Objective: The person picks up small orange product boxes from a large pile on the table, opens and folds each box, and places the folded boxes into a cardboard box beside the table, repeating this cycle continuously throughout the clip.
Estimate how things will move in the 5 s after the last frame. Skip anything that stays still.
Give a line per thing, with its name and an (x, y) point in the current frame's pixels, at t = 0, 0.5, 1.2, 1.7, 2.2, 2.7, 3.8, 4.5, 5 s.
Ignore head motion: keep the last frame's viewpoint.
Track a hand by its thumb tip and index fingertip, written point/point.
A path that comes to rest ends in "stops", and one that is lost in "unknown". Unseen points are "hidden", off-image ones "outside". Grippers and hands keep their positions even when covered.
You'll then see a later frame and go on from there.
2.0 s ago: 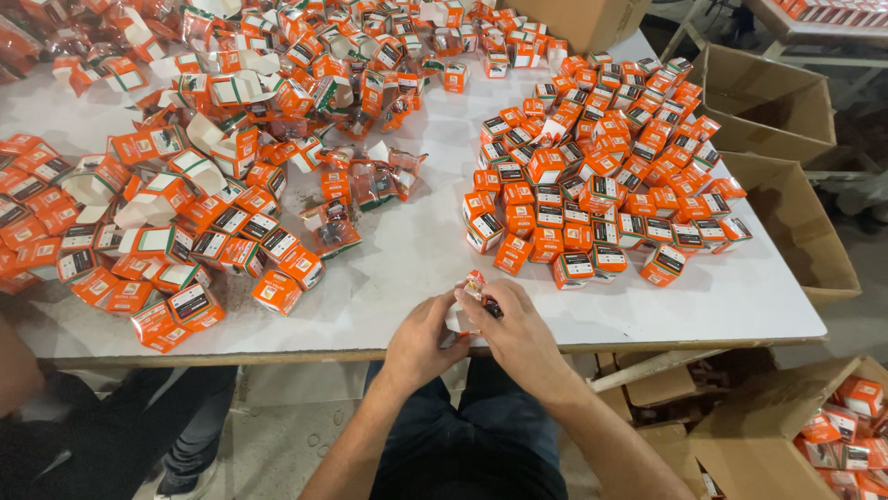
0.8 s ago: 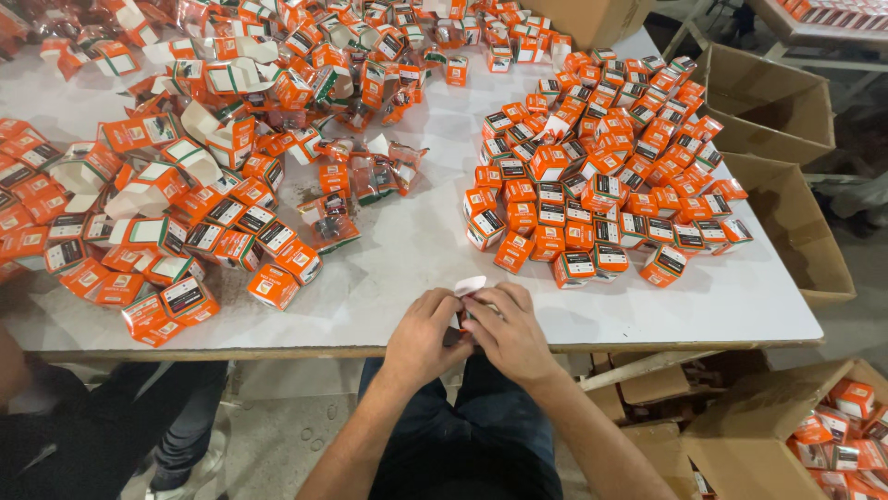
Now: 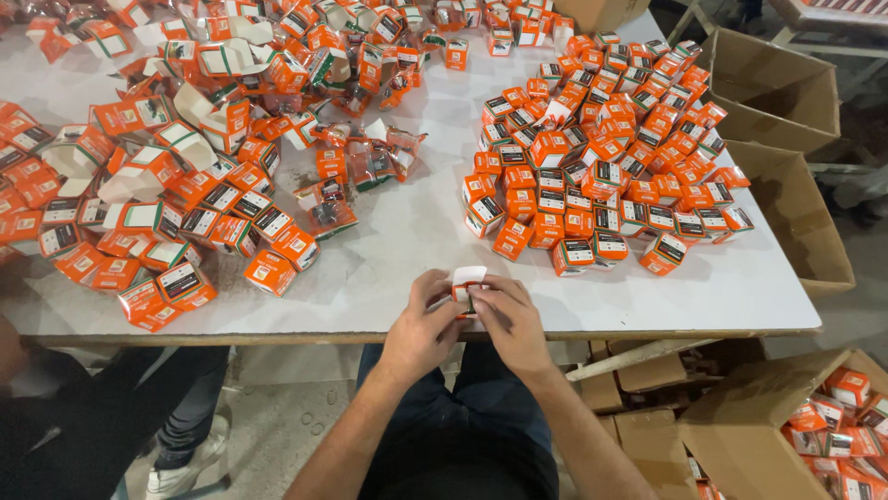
small orange product box: (468, 294) (469, 303) (484, 287) (548, 249) stops
small orange product box: hidden hidden hidden (233, 123) (233, 123) (223, 124) (465, 294) (469, 289) (459, 290)
small part in plastic wrapper: (404, 142) (404, 142) (404, 142) (420, 182) (426, 273) (456, 301) (500, 297) (479, 291) (458, 289)
left hand: (459, 322)/(461, 306) (461, 324)/(451, 296) (460, 306)/(466, 291) (447, 183)/(446, 176) (324, 165)/(332, 133) (273, 96)/(240, 85) (443, 323)/(440, 306) (462, 317)/(460, 269) (464, 318)/(457, 281)
right hand: (476, 307)/(471, 290) (470, 318)/(471, 294) (482, 309)/(483, 292) (475, 293)/(477, 277) (416, 275)/(425, 264) (439, 294)/(455, 292) (486, 287)/(490, 281) (471, 311)/(493, 282) (475, 306)/(466, 277)

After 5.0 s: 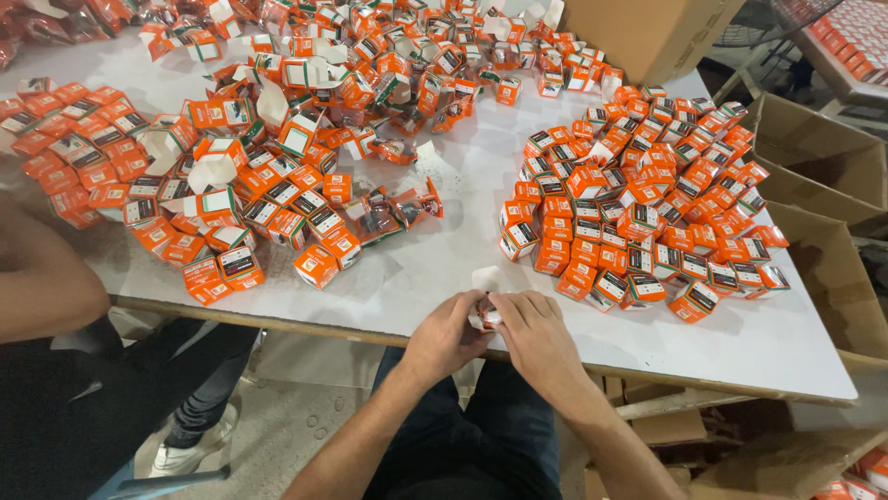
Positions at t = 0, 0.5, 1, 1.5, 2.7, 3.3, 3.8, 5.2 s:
small orange product box: (484, 311) (481, 309) (494, 304) (486, 307) (489, 317) (522, 281) (558, 275) (558, 275)
small orange product box: (218, 206) (218, 206) (218, 206) (218, 206) (218, 206) (218, 206) (201, 195) (495, 314)
small part in plastic wrapper: (418, 206) (418, 206) (418, 206) (418, 206) (418, 206) (475, 271) (473, 318) (535, 319)
left hand: (486, 339)/(484, 302) (476, 335)/(471, 297) (476, 339)/(489, 300) (477, 332)/(482, 310) (482, 333)/(480, 327) (461, 281)/(471, 269) (257, 215)/(219, 169) (473, 330)/(480, 315)
right hand: (499, 328)/(494, 299) (485, 305)/(486, 298) (492, 321)/(493, 300) (497, 324)/(494, 298) (489, 342)/(485, 313) (490, 290)/(500, 251) (473, 307)/(465, 290) (515, 310)/(518, 303)

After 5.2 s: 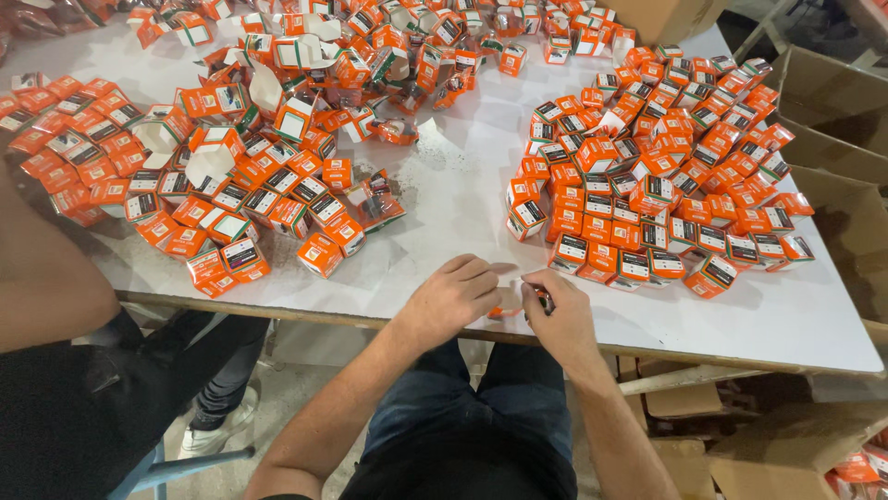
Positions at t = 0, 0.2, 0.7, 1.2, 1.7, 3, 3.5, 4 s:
small part in plastic wrapper: (544, 299) (537, 299) (539, 310) (506, 289) (507, 296) hidden hidden hidden
left hand: (482, 312)/(488, 297) (489, 322)/(484, 301) (496, 313)/(495, 276) (493, 318)/(499, 276) (500, 320)/(504, 278) (486, 317)/(482, 298) (486, 315)/(468, 288) (478, 324)/(487, 305)
right hand: (524, 290)/(527, 282) (522, 287)/(525, 282) (534, 324)/(556, 282) (498, 317)/(498, 293) (509, 301)/(511, 281) (500, 301)/(493, 287) (490, 315)/(487, 290) (493, 318)/(492, 292)

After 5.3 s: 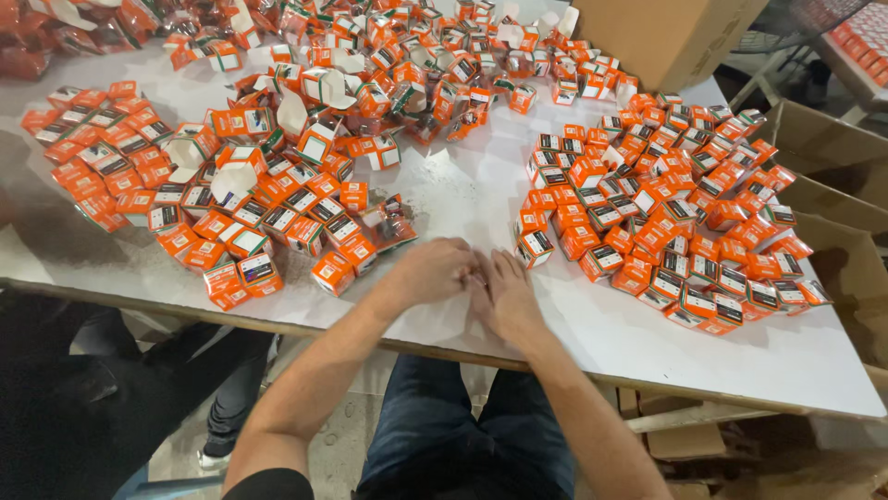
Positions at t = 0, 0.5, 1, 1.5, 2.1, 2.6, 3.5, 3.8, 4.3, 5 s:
small orange product box: (379, 151) (376, 143) (477, 265) (500, 316) (496, 312) (500, 315) (501, 315) (505, 314) (505, 314) (504, 322)
small part in plastic wrapper: (472, 274) (454, 336) (509, 316) (523, 315) (518, 311) (538, 307) (501, 316) (502, 316) (504, 315) hidden
left hand: (466, 279)/(472, 269) (398, 153)/(402, 135) (471, 294)/(457, 243) (472, 336)/(495, 306) (496, 337)/(483, 310) (496, 339)/(497, 290) (498, 345)/(492, 302) (494, 346)/(503, 311) (495, 342)/(499, 320) (496, 345)/(492, 313)
right hand: (465, 285)/(477, 245) (452, 347)/(451, 322) (500, 310)/(496, 297) (515, 313)/(518, 298) (508, 312)/(521, 288) (547, 342)/(547, 317) (502, 336)/(506, 305) (512, 331)/(512, 306) stops

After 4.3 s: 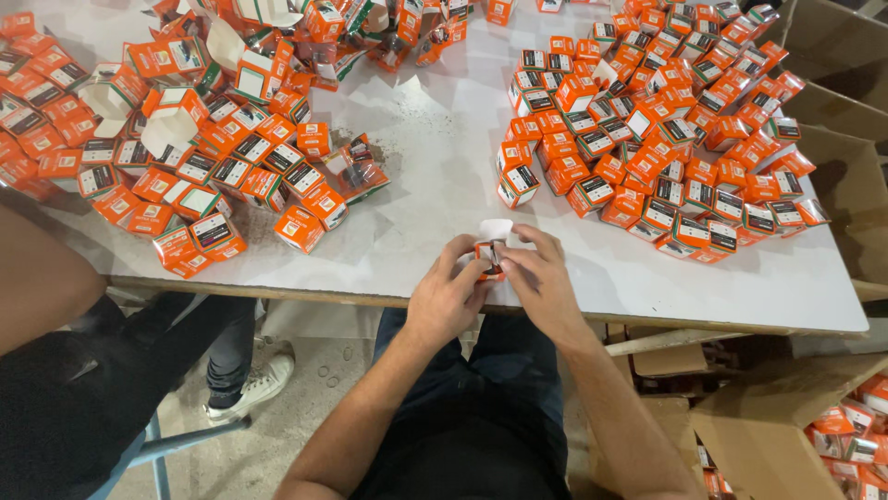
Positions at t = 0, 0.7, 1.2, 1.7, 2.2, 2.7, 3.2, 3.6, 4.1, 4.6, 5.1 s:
small orange product box: (490, 258) (490, 266) (489, 274) (509, 254) hidden hidden hidden hidden hidden hidden hidden
small orange product box: (254, 78) (254, 78) (254, 78) (254, 78) (238, 63) (254, 64) (471, 264) (496, 280) (491, 288) (488, 279) (481, 277)
small part in plastic wrapper: (364, 175) (364, 175) (364, 175) (364, 175) (364, 175) (400, 198) (521, 282) (532, 282) (526, 274) (523, 271) (535, 280)
left hand: (483, 285)/(486, 263) (484, 287)/(478, 256) (483, 296)/(483, 260) (471, 293)/(484, 263) (287, 89)/(254, 40) (287, 86)/(273, 65) (472, 282)/(459, 249) (473, 285)/(471, 260) (469, 298)/(472, 288) (468, 310)/(463, 293) (482, 303)/(477, 257)
right hand: (505, 265)/(498, 246) (504, 269)/(499, 245) (498, 282)/(491, 259) (514, 277)/(511, 246) (437, 183)/(436, 153) (400, 211)/(393, 183) (488, 276)/(510, 268) (506, 269)/(518, 250) (501, 273)/(509, 247) (503, 265)/(510, 254) (522, 299)/(546, 253)

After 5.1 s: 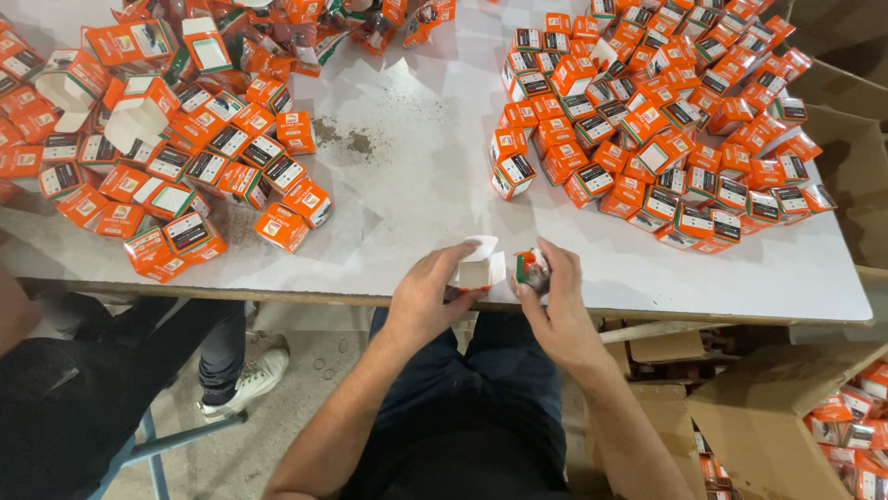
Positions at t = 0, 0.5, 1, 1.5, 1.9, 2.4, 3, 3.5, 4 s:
small orange product box: (476, 269) (475, 268) (477, 270) (474, 263) (469, 258) (478, 261) (474, 264) (579, 204) (579, 204)
small part in plastic wrapper: (531, 272) (485, 265) (478, 273) (477, 269) (472, 262) hidden hidden hidden hidden
left hand: (477, 296)/(471, 248) (485, 289)/(475, 249) (483, 292)/(471, 258) (464, 287)/(471, 261) (467, 282)/(465, 269) (472, 291)/(468, 269) (472, 290)/(466, 265) (338, 109)/(317, 69) (386, 128)/(388, 116)
right hand: (518, 291)/(543, 243) (484, 278)/(487, 247) (493, 278)/(490, 252) (476, 287)/(480, 253) (483, 284)/(485, 250) (489, 267)/(488, 235) (478, 288)/(476, 266) (591, 238)/(608, 207) (573, 252)/(574, 237)

